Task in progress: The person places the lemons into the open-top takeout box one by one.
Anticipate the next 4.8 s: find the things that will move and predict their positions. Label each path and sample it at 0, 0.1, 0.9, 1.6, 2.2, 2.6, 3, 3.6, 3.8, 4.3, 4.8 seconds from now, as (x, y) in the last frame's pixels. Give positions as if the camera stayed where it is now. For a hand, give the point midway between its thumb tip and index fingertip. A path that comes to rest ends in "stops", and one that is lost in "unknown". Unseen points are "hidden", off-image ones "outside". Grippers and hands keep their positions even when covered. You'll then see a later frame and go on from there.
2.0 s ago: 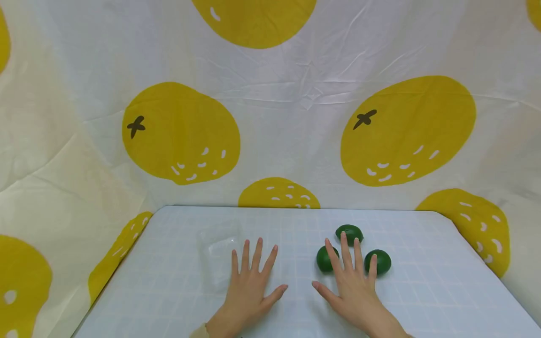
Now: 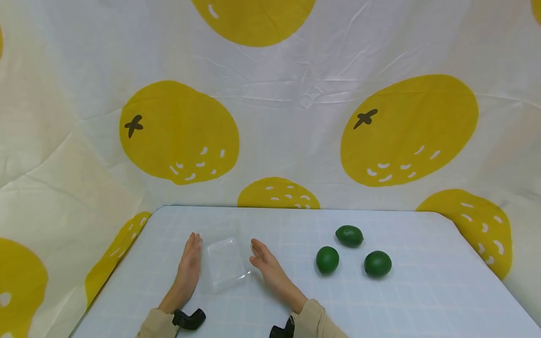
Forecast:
clear plastic takeout box: (224, 257) (224, 257) (250, 266) (285, 274) stops
green lemon: (327, 260) (327, 260) (327, 260) (327, 260) (327, 260) (327, 260) (327, 260) (325, 260) (330, 256) (319, 238) (284, 252)
left hand: (193, 240) (194, 241) (229, 250) (265, 253) (261, 254) (267, 267) (277, 280) (276, 278) unknown
right hand: (250, 250) (250, 250) (271, 263) (309, 278) (330, 276) (334, 258) (325, 251) (320, 256) (324, 253) (311, 234) (276, 253)

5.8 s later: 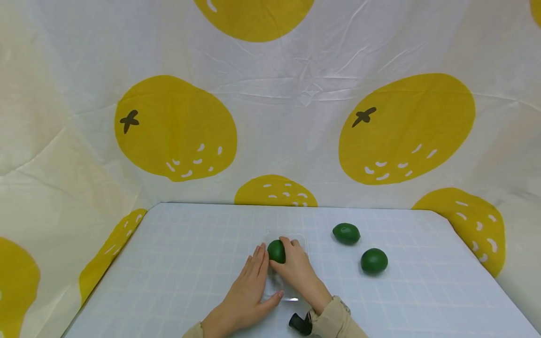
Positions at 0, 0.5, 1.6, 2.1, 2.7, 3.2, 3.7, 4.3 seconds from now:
green lemon: (374, 261) (374, 261) (373, 261) (373, 262) (374, 249) (351, 231) (310, 241) (297, 258)
right hand: (274, 253) (286, 252) (370, 260) (367, 260) (369, 248) (346, 232) (303, 244) (289, 261)

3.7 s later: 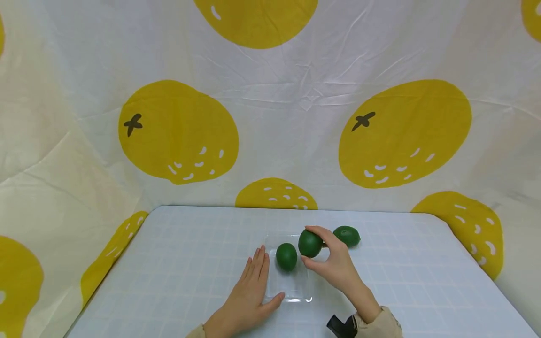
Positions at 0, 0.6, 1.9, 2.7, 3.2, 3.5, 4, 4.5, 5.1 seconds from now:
green lemon: (310, 242) (297, 259) (293, 272) stops
right hand: (304, 246) (290, 263) (285, 275) (343, 215) (345, 228) (340, 233) (335, 237) (336, 239) (337, 229)

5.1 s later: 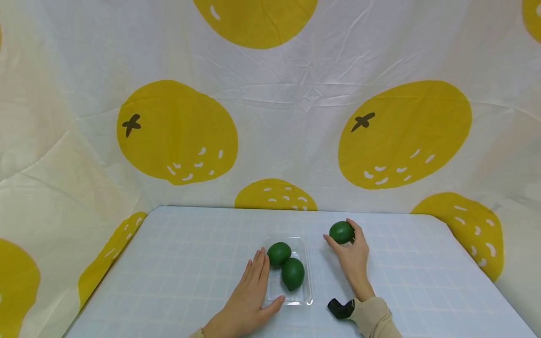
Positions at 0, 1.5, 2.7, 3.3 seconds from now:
green lemon: (341, 232) (281, 278) (278, 284) (278, 286)
right hand: (337, 230) (274, 284) (272, 286) (272, 288)

